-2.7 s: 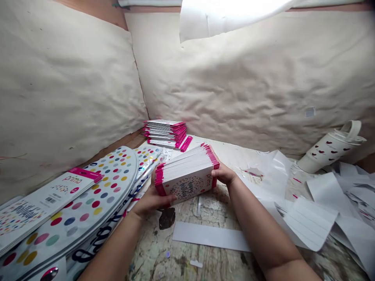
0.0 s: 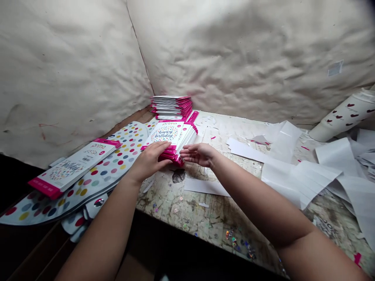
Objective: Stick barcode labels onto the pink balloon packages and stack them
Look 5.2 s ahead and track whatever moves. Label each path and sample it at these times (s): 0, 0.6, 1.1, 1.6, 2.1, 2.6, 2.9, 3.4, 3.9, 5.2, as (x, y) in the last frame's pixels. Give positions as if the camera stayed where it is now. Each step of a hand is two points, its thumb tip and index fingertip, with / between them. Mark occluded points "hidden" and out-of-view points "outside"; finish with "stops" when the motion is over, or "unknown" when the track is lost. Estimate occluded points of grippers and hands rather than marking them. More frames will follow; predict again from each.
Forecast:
small bundle of pink balloon packages: hidden hidden hidden (180, 128) (193, 146) (279, 215) (268, 205) (326, 230) (324, 240) (238, 197)
long backing strip of barcode labels: (305, 178) (305, 178) (305, 178) (305, 178) (305, 178) (305, 178) (305, 178) (305, 178) (305, 178) (302, 148)
left hand: (172, 162)/(172, 145) (183, 147)/(174, 139) (180, 146)/(180, 130) (176, 140)/(180, 122) (149, 136)/(149, 127) (307, 198)/(270, 153) (292, 193)/(272, 157) (293, 250)/(290, 221) (207, 203)/(208, 186) (326, 156)/(315, 154)
right hand: (188, 151)/(184, 148) (238, 190)/(234, 187) (255, 203)/(250, 201) (195, 139)/(195, 143) (207, 140)/(204, 135) (262, 177)/(252, 180) (279, 180)/(265, 173) (323, 244)/(323, 230) (345, 225)/(328, 204) (345, 164)/(354, 139)

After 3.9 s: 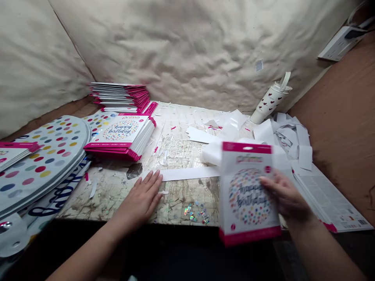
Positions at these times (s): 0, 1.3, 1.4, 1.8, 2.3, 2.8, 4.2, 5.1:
small bundle of pink balloon packages: (248, 193) (193, 179) stops
white paper band: (190, 173) (190, 173) (190, 173) (190, 173) (190, 173) (190, 173) (167, 168) (194, 163)
long backing strip of barcode labels: (258, 137) (255, 127) (258, 129) (256, 132) (263, 131) (264, 131) (265, 140) (265, 140)
small barcode sticker: hidden hidden hidden hidden hidden (268, 140) (235, 144) (195, 155)
left hand: (164, 192)/(166, 176) (249, 133)/(245, 133) (252, 127)/(251, 128) (255, 128)/(254, 128) (265, 127)/(260, 131) (268, 126)/(263, 130) (163, 167)/(157, 168) (192, 170)/(188, 170)
right hand: (256, 178)/(251, 167) (260, 137)/(265, 119) (262, 138)/(265, 122) (266, 140)/(262, 136) (266, 142)/(265, 138) (269, 144)/(267, 138) (230, 163)/(232, 144) (202, 184)/(200, 161)

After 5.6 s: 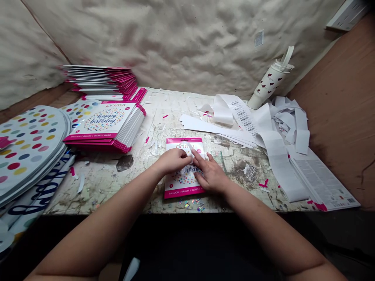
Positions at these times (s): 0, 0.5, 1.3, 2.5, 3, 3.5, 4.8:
small bundle of pink balloon packages: (185, 168) (185, 168) (185, 168) (160, 148) (13, 168) outside outside
white paper band: (187, 154) (187, 159) (184, 160) (156, 148) hidden hidden hidden
white paper band: hidden hidden hidden hidden hidden (200, 126) (171, 174)
small barcode sticker: (189, 146) (189, 150) (190, 158) hidden hidden hidden hidden
left hand: (190, 160)/(185, 166) (183, 167)/(184, 159) (194, 181)/(190, 165) (176, 191)/(158, 150) unknown
right hand: (197, 174)/(193, 150) (199, 178)/(190, 154) (190, 155)/(197, 156) (174, 152)/(179, 157) (171, 167)/(169, 170) (207, 130)/(205, 130) (176, 168)/(180, 170)

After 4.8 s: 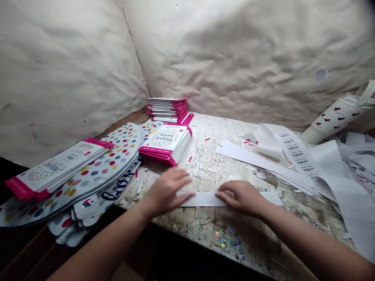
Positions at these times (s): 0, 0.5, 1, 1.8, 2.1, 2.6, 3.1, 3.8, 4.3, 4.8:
small bundle of pink balloon packages: hidden hidden hidden (165, 136) (169, 138) (229, 150) (258, 173) (271, 185) (265, 188) (303, 190)
white paper band: (214, 199) (201, 199) (201, 199) (191, 152) (190, 157) (190, 157) (190, 157) (190, 157) (190, 157) (200, 142)
left hand: (191, 191)/(191, 181) (163, 161)/(164, 146) (169, 162)/(164, 145) (163, 154)/(160, 140) (157, 153)/(165, 143) (173, 155)/(164, 139) (162, 147)/(166, 139) (246, 200)/(241, 178) (255, 196)/(247, 172) (204, 150)/(199, 148)
right hand: (218, 193)/(220, 196) (186, 158)/(182, 154) (182, 153)/(179, 149) (176, 148)/(172, 141) (166, 135)/(165, 137) (237, 152)/(234, 147) (263, 178)/(256, 171) (286, 209)/(281, 195) (279, 208)/(281, 181) (314, 203)/(316, 194)

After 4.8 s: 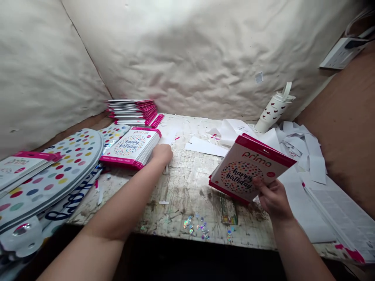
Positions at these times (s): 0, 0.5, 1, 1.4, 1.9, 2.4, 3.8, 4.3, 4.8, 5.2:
small bundle of pink balloon packages: (249, 169) (290, 166) (198, 197) (213, 187) (197, 186) stops
white paper band: (168, 142) (194, 189) (162, 193) (228, 176) (228, 176) (228, 176) (228, 176) (228, 176) (169, 185) (169, 183)
small barcode sticker: hidden hidden hidden hidden hidden hidden (271, 150) (280, 157) (219, 156) (220, 152)
left hand: (173, 149)/(168, 148) (200, 201)/(205, 194) (204, 213)/(204, 200) (174, 209)/(176, 192) (164, 200)/(166, 187) (183, 188)/(192, 175) (273, 138)/(271, 142) (257, 122)/(258, 129) (166, 189)/(165, 180) (163, 184)/(160, 182)
right hand: (254, 178)/(257, 171) (301, 174)/(292, 166) (212, 185)/(206, 174) (221, 180)/(218, 171) (200, 178)/(203, 171) (279, 149)/(285, 150) (283, 152)/(281, 150) (281, 170)/(285, 159) (231, 183)/(224, 158) (232, 177)/(227, 156)

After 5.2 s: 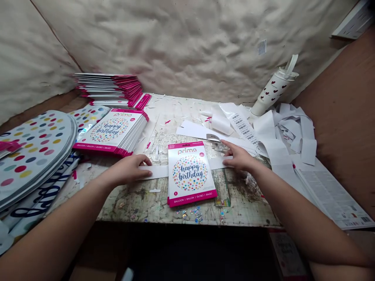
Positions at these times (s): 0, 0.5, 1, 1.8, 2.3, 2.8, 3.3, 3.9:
small bundle of pink balloon packages: (190, 173) (190, 173) (190, 173) (190, 173) (190, 173) (190, 173) (190, 173) (160, 156)
white paper band: (160, 171) (180, 165) (188, 162) (190, 160) (188, 166) (188, 167) (189, 166) (158, 152)
small barcode sticker: (214, 137) (194, 132) (187, 152) (190, 153) (194, 162) (195, 166) (192, 166) hidden
left hand: (152, 173)/(148, 171) (183, 167)/(176, 169) (189, 168)/(186, 168) (188, 169)/(192, 171) (197, 189)/(192, 171) (198, 192)/(194, 174) (180, 181)/(171, 168) (165, 190)/(160, 158)
right hand: (225, 163)/(221, 141) (203, 162)/(200, 139) (200, 180)/(191, 155) (205, 181)/(196, 154) (199, 160)/(204, 160) (200, 161)/(203, 160) (204, 172)/(212, 160) (168, 164)/(171, 170)

